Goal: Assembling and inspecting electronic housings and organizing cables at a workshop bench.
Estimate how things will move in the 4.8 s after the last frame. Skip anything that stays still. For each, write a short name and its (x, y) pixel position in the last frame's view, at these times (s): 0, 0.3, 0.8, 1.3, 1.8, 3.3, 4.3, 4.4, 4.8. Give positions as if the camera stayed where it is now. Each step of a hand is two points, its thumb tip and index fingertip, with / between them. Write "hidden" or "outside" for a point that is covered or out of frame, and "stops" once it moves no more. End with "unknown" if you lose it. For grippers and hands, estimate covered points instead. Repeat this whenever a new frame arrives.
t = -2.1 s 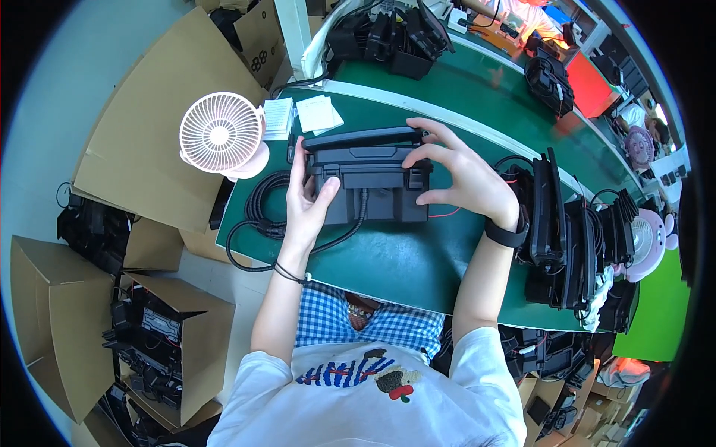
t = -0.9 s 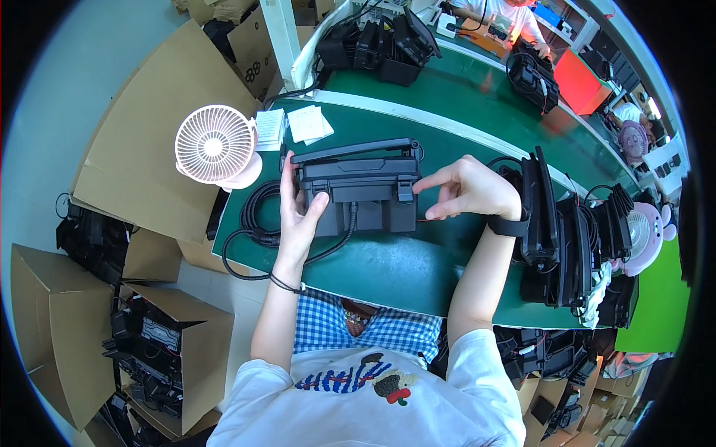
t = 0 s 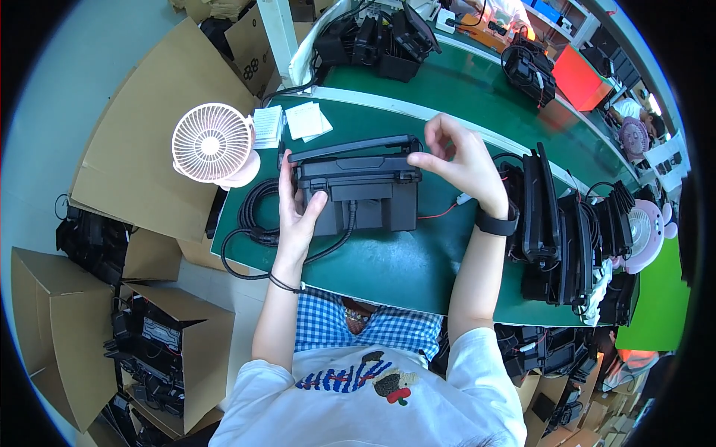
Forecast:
black battery box with hinged solar panel: (356, 187) (355, 185) (356, 185) (357, 185) (367, 182) (360, 221) (342, 201) (341, 202) (383, 189)
left hand: (326, 190)/(286, 152) (324, 189)/(286, 152) (322, 186)/(284, 153) (327, 192)/(292, 158) (371, 199)/(376, 160) (350, 292)/(322, 306) (364, 264)/(256, 219) (364, 260)/(259, 218) (391, 267)/(299, 237)
right hand: (410, 166)/(427, 147) (400, 187)/(412, 118) (395, 198)/(392, 131) (400, 197)/(394, 129) (397, 199)/(397, 131) (415, 187)/(414, 176) (332, 257)/(292, 255) (335, 242)/(299, 242) (474, 124)/(495, 93)

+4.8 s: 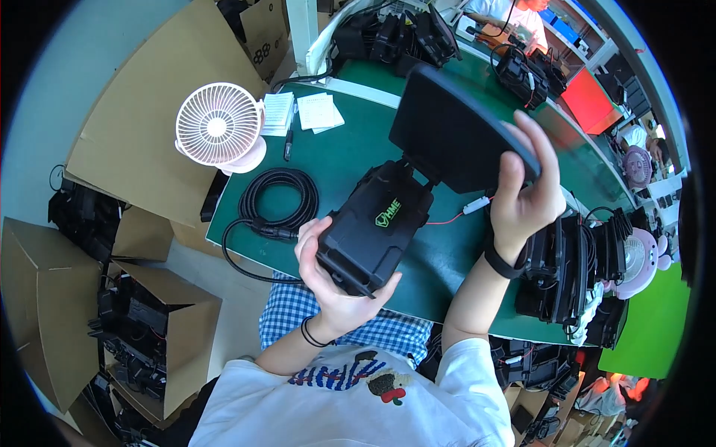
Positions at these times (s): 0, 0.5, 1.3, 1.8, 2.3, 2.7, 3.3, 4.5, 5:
black battery box with hinged solar panel: (401, 196) (405, 198) (372, 211) (355, 228) (367, 234) (371, 232) (376, 228) (350, 175) (358, 169)
coiled black cable: (279, 202) (279, 202) (279, 202) (279, 202) (279, 202) (279, 202) (279, 202) (258, 215) (290, 185)
left hand: (394, 273)/(307, 236) (383, 278)/(293, 219) (355, 285)/(287, 222) (338, 290)/(268, 245) (363, 311)/(344, 325) (366, 297)/(344, 309) (371, 294)/(345, 280) (264, 242)/(253, 233) (327, 230)/(326, 209)
right hand: (500, 142)/(524, 115) (591, 180)/(531, 104) (420, 143)/(419, 119) (453, 228)/(439, 167) (473, 254)/(442, 185) (462, 247)/(432, 200) (457, 247)/(430, 207) (334, 243)/(334, 212) (348, 245)/(348, 206)

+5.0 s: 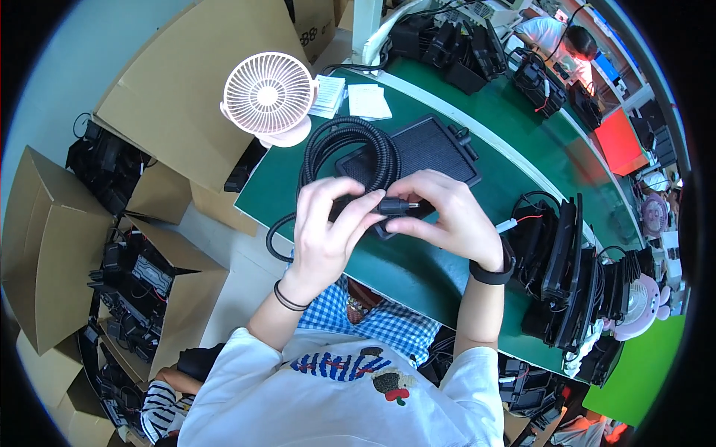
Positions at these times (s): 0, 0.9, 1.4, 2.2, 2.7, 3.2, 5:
black battery box with hinged solar panel: (414, 162) (414, 162) (414, 162) (410, 177) (418, 180) (407, 192) (230, 376)
coiled black cable: (348, 162) (347, 163) (352, 162) (361, 159) (450, 167) (446, 189) hidden
left hand: (370, 215)/(377, 193) (371, 212)/(379, 192) (372, 211)/(381, 192) (355, 200)/(361, 188) (443, 235)/(464, 220) (407, 255)/(420, 233) (216, 388)/(216, 375)
right hand: (391, 233)/(397, 195) (390, 211)/(406, 199) (399, 224)/(407, 197) (446, 168)/(450, 158) (499, 145)/(491, 123) (461, 180)/(465, 140) (392, 117)/(377, 104)

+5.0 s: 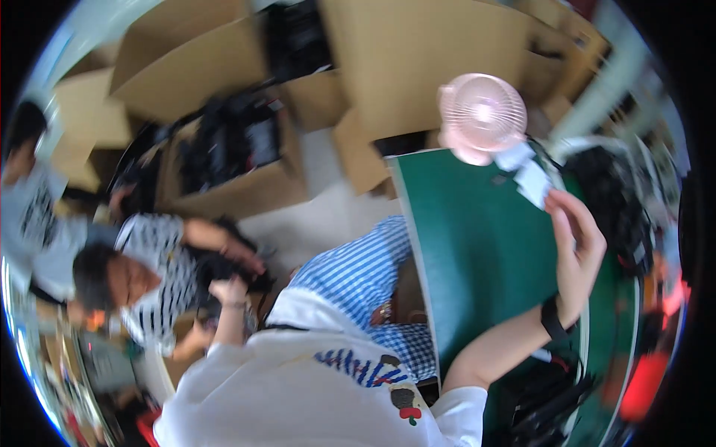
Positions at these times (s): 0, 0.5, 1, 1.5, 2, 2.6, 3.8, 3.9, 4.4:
black battery box with hinged solar panel: hidden (624, 217) (623, 217) (624, 252) (531, 280) (514, 285) stops
coiled black cable: hidden hidden hidden (593, 240) (487, 289) (445, 179) (454, 208) stops
red wire with white fuse holder: hidden hidden hidden hidden (498, 223) (445, 289) (447, 353) (450, 356) (517, 289)
left hand: (209, 271)/(219, 263) (238, 234)/(248, 234) (437, 281)/(451, 279) (443, 279)/(455, 274) (464, 302)/(489, 287) (414, 183)/(413, 167) (447, 334)/(456, 337) (450, 333)/(461, 335) (467, 297)/(495, 304)
right hand: (555, 201)/(551, 184) (614, 227)/(630, 245) (607, 226)/(632, 232) (623, 256)/(629, 287) (583, 310)/(576, 294) (570, 314)/(559, 294) (573, 311)/(561, 294) (573, 311)/(561, 294) (567, 309)/(557, 296)

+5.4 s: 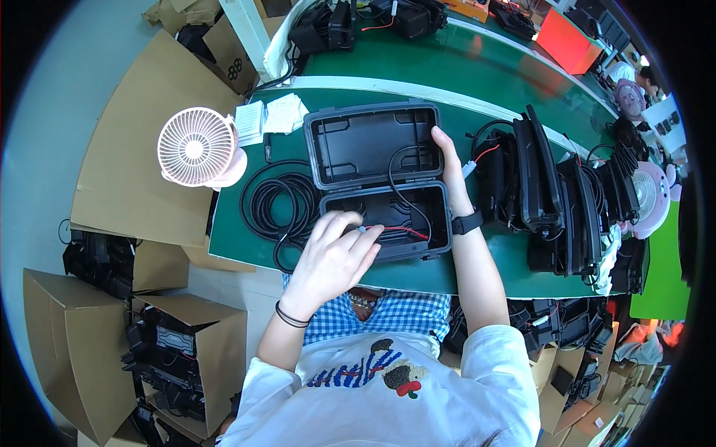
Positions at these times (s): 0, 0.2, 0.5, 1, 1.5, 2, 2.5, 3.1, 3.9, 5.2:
black battery box with hinged solar panel: (378, 182) (378, 183) (381, 180) (376, 178) (361, 183) (371, 179) (364, 181) stops
left hand: (374, 251)/(377, 229) (382, 257)/(382, 223) (364, 273)/(363, 253) (346, 255)/(326, 246) (336, 214)/(293, 200) (344, 215)/(322, 200) (331, 219)/(318, 213) (322, 221)/(307, 209) (329, 219)/(304, 196) (317, 211)/(290, 176)
right hand: (435, 127)/(417, 130) (436, 128)/(417, 129) (441, 124)/(419, 124) (456, 139)/(437, 105) (443, 154)/(433, 159) (441, 135)/(436, 144) (446, 140)/(431, 147) (445, 147)/(430, 154) (446, 133)/(434, 143) (438, 138)/(431, 148)

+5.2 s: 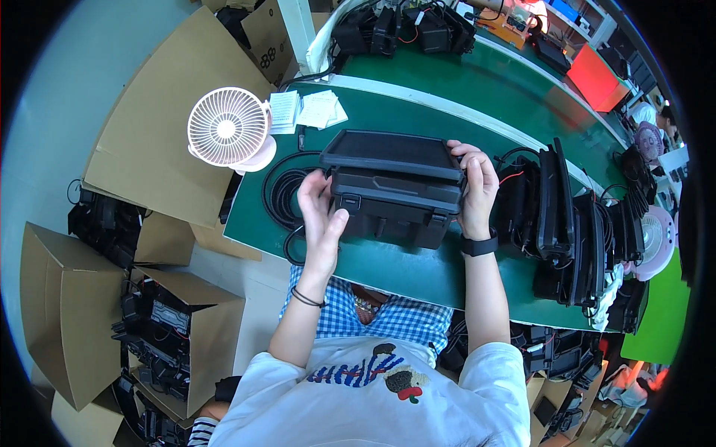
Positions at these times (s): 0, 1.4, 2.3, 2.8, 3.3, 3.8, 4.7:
black battery box with hinged solar panel: (395, 188) (388, 204) (383, 192) (382, 185) (380, 183) (375, 183) (372, 227)
left hand: (346, 209)/(321, 171) (359, 217)/(315, 178) (347, 204)/(316, 175) (345, 197)/(321, 171) (341, 200)/(308, 174) (379, 228)/(379, 205) (343, 248)/(299, 225)
right hand: (470, 157)/(461, 166) (460, 150)/(449, 153) (451, 167)/(435, 175) (429, 174)/(437, 161) (431, 174)/(435, 134) (415, 193)/(422, 144) (417, 206)/(403, 148)

